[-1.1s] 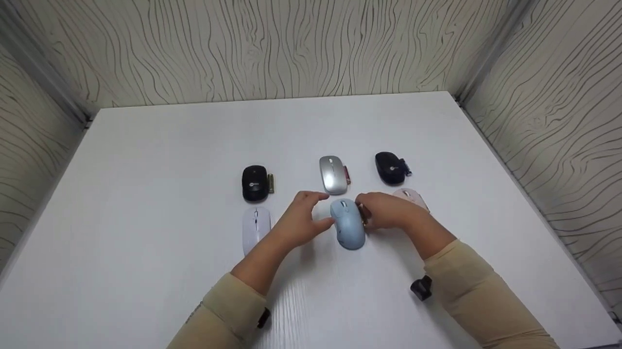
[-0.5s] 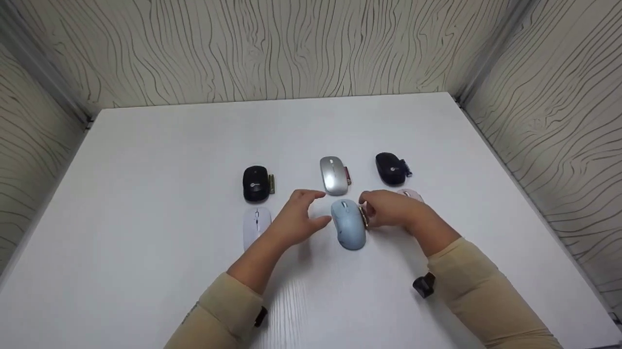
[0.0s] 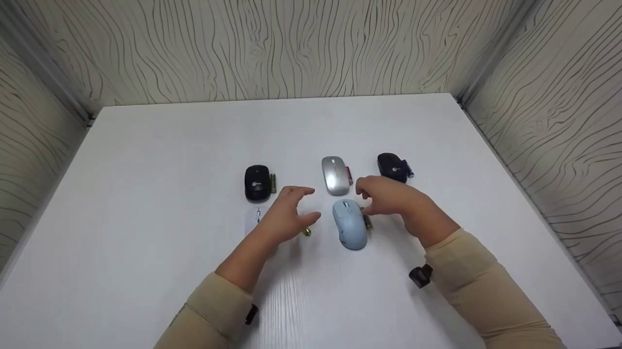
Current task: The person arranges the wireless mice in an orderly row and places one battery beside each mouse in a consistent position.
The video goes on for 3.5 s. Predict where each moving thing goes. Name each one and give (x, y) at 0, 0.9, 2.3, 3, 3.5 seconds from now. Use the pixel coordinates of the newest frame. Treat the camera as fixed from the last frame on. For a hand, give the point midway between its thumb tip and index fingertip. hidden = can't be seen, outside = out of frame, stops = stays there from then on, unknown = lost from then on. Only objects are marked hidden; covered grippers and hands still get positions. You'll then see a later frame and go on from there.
green and gold battery: (306, 230) (306, 230) (298, 227) (279, 229) (277, 228)
left hand: (325, 211) (290, 202) (276, 200) (264, 199) (260, 202)
right hand: (367, 213) (318, 224) (307, 234) (289, 235) (286, 235)

